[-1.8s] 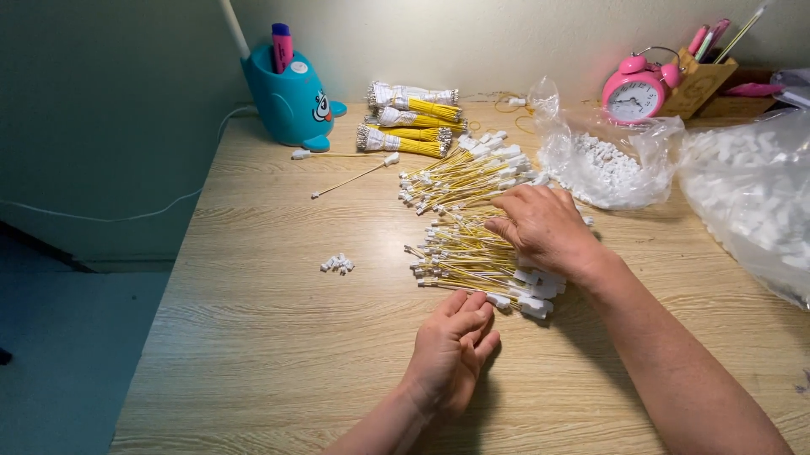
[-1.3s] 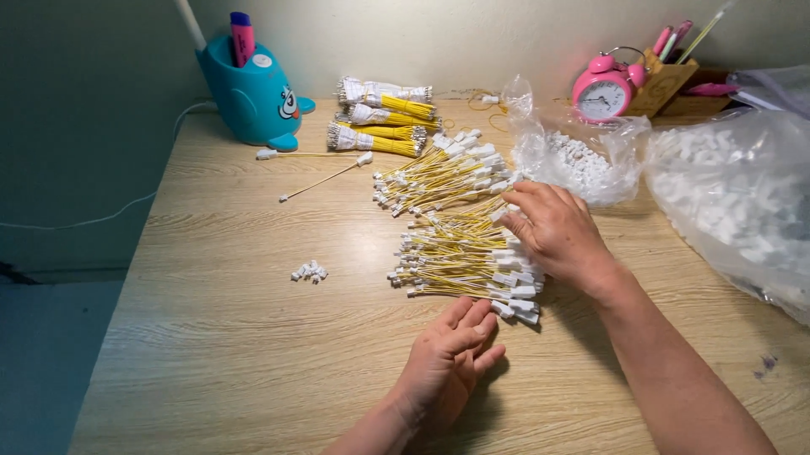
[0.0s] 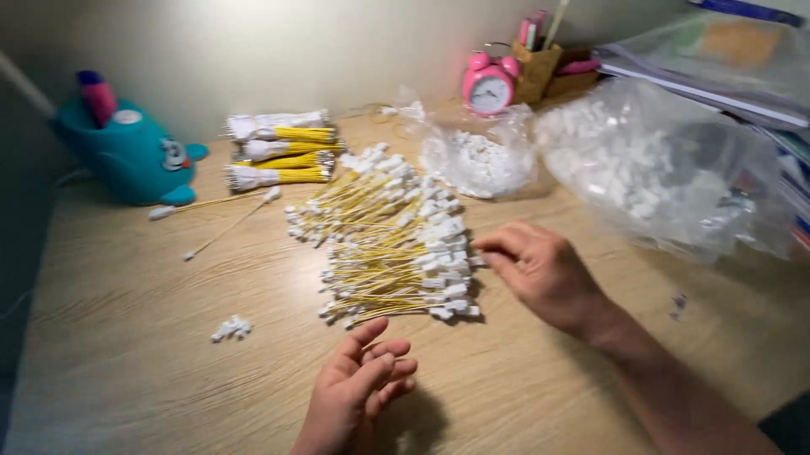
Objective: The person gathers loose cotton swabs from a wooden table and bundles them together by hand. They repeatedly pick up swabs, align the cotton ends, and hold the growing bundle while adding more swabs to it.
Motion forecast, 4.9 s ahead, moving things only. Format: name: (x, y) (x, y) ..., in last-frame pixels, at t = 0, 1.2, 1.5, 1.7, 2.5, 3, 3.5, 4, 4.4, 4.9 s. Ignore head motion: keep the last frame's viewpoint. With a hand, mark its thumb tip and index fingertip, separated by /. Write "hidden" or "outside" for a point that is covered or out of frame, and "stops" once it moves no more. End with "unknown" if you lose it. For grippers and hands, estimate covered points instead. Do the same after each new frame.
bundle of yellow swabs with white tips: (396, 293) (361, 277) (359, 276) (361, 279) (368, 266) (364, 271) (368, 287) (331, 260) (337, 266) (317, 259)
left hand: (392, 357)/(385, 324) (389, 318)/(381, 300) (391, 309)/(379, 303) (389, 311)/(381, 299) (398, 306)/(377, 267) (387, 252)/(372, 247) (332, 259)/(353, 255) (264, 234)/(294, 218) (324, 232)/(326, 223) (268, 229)/(293, 224)
right hand: (483, 256)/(476, 248) (374, 297)/(375, 264) (364, 291)/(387, 285) (375, 284)/(380, 280) (389, 276)/(391, 270) (384, 265)/(389, 278) (382, 274)/(370, 263) (452, 247)/(421, 251) (421, 234)/(401, 223) (399, 312)/(398, 279)

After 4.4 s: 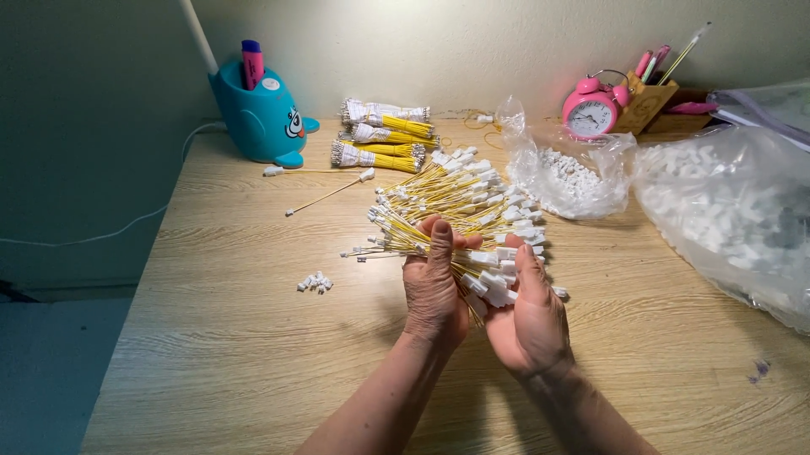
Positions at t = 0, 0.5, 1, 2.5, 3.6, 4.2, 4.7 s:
bundle of yellow swabs with white tips: (445, 257) (426, 248) (432, 256) (424, 267) (423, 299) (423, 300) (442, 277)
left hand: (442, 224)/(438, 219) (391, 213)/(408, 214) (418, 225)/(437, 246) (441, 245)/(456, 249) (455, 280)/(465, 307) (451, 284)/(455, 283) (470, 263)/(474, 256)
right hand: (528, 246)/(506, 234) (488, 314)/(488, 286) (475, 295)/(490, 295) (515, 263)/(492, 245) (494, 281)/(508, 279) (506, 297)/(520, 297) (488, 248)/(492, 258)

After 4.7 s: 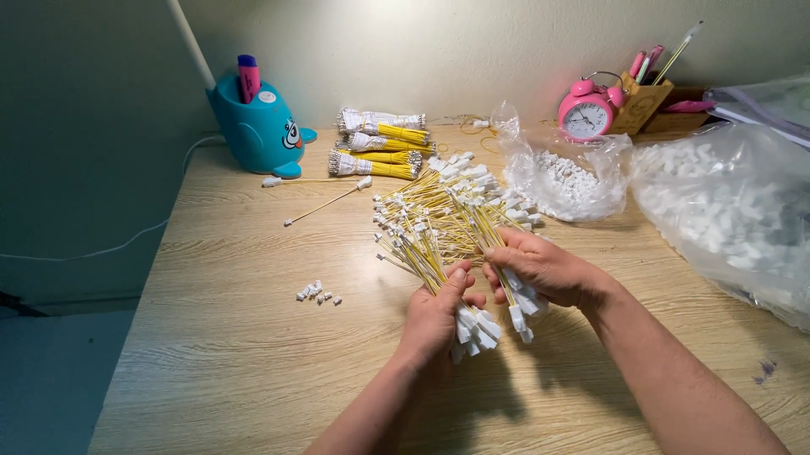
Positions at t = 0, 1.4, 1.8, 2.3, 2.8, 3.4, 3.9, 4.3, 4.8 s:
bundle of yellow swabs with white tips: (438, 283) (434, 276) (426, 272) (425, 276) (417, 273) (425, 264) (488, 334) (488, 336) (484, 340)
left hand: (466, 269)/(470, 262) (460, 260)/(471, 257) (441, 250)/(465, 247) (455, 258)/(468, 256) (445, 259)/(462, 251) (468, 255)/(474, 252) (472, 366)/(496, 321) (496, 366)/(513, 330) (489, 370)/(497, 348)
right hand: (483, 254)/(488, 263) (547, 254)/(512, 242) (542, 258)/(513, 248) (532, 261)/(505, 245) (460, 281)/(475, 271) (464, 284)/(506, 229) (448, 364)/(441, 352) (461, 384)/(442, 298) (453, 388)/(441, 324)

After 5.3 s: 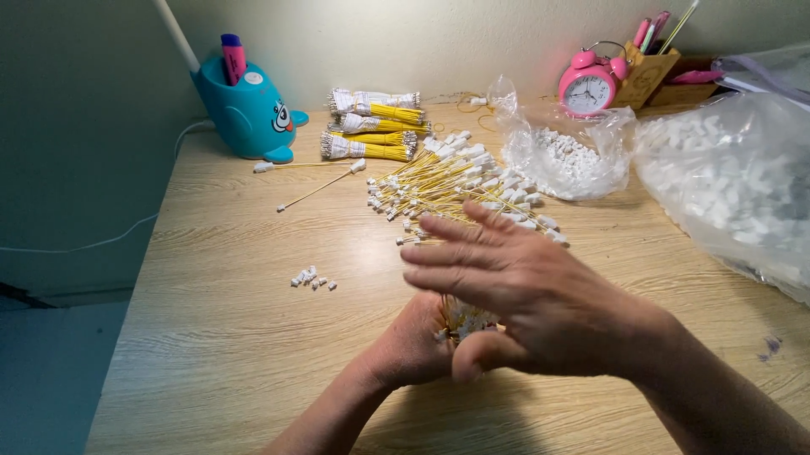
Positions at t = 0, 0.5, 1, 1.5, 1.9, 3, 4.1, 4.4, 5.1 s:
bundle of yellow swabs with white tips: (466, 324) (464, 324) (473, 325) (462, 294) (449, 305) (422, 268) (374, 241) (383, 247) (396, 256)
left hand: (499, 341)/(498, 315) (494, 325)/(499, 300) (511, 320)/(507, 317) (503, 288)/(512, 270) (494, 270)/(498, 254) (450, 233)/(449, 216) (378, 174)/(389, 187) (370, 175)/(385, 187) (375, 189)/(388, 200)
right hand: (462, 375)/(407, 269) (488, 320)/(445, 258) (486, 301)/(464, 282) (528, 225)/(485, 156) (455, 321)/(410, 242) (422, 319)/(421, 302) (455, 204)/(451, 207) (465, 243)/(473, 241) (513, 144)/(510, 144)

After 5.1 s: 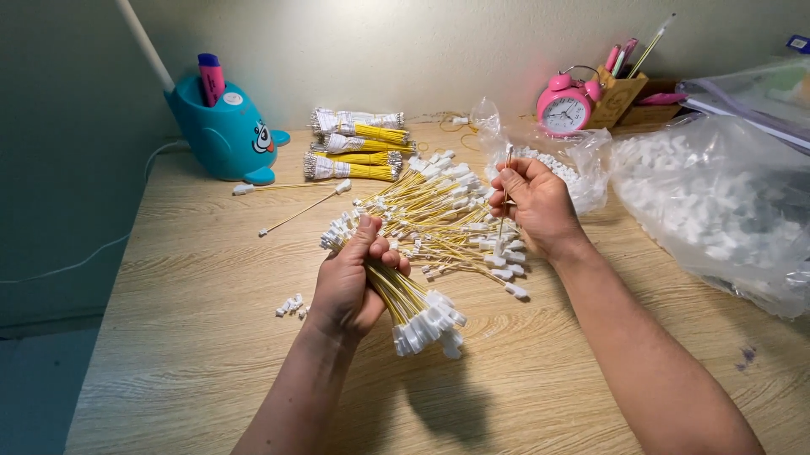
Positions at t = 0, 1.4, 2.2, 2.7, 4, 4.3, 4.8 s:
bundle of yellow swabs with white tips: (390, 283) (414, 297) (413, 294) (355, 276) (410, 302) (403, 292) (404, 285)
left hand: (367, 215)/(381, 226) (399, 228)/(412, 237) (425, 228)/(428, 217) (339, 199)/(358, 214) (428, 239)/(427, 243) (406, 226)/(407, 235) (401, 222)/(412, 221)
right hand: (502, 168)/(499, 167) (483, 216)/(490, 213) (431, 254)/(417, 185) (452, 257)/(447, 249) (426, 242)/(421, 241) (430, 235)/(425, 239) (428, 258)/(421, 265)

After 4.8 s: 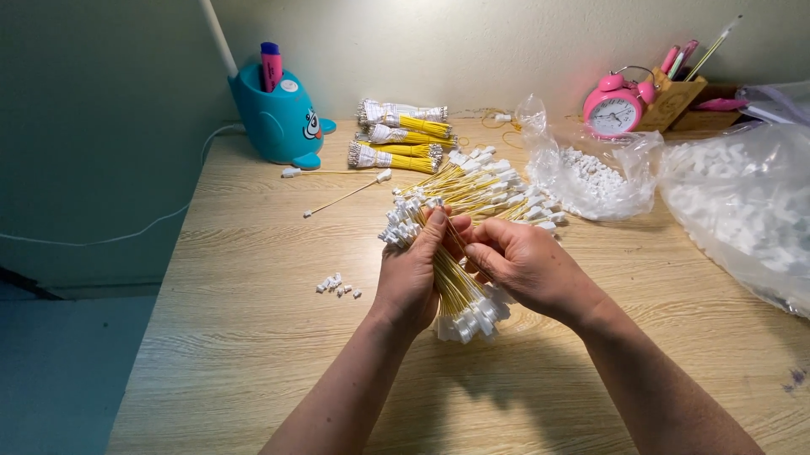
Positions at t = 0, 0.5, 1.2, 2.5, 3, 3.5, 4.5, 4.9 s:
bundle of yellow swabs with white tips: (443, 270) (414, 263) (409, 268) (438, 284) (447, 284) (447, 287) (413, 268) (427, 273)
left hand: (446, 209)/(454, 210) (402, 202)/(415, 202) (408, 202)/(423, 205) (457, 226)/(453, 223) (465, 234)/(476, 236) (473, 237)/(482, 239) (429, 207)/(438, 210) (441, 214)/(442, 220)
right hand: (468, 247)/(461, 252) (568, 255)/(550, 259) (516, 279)/(521, 272) (490, 255)/(487, 274) (478, 265)/(473, 265) (477, 213)/(442, 188) (495, 246)/(504, 235) (510, 206)/(512, 207)

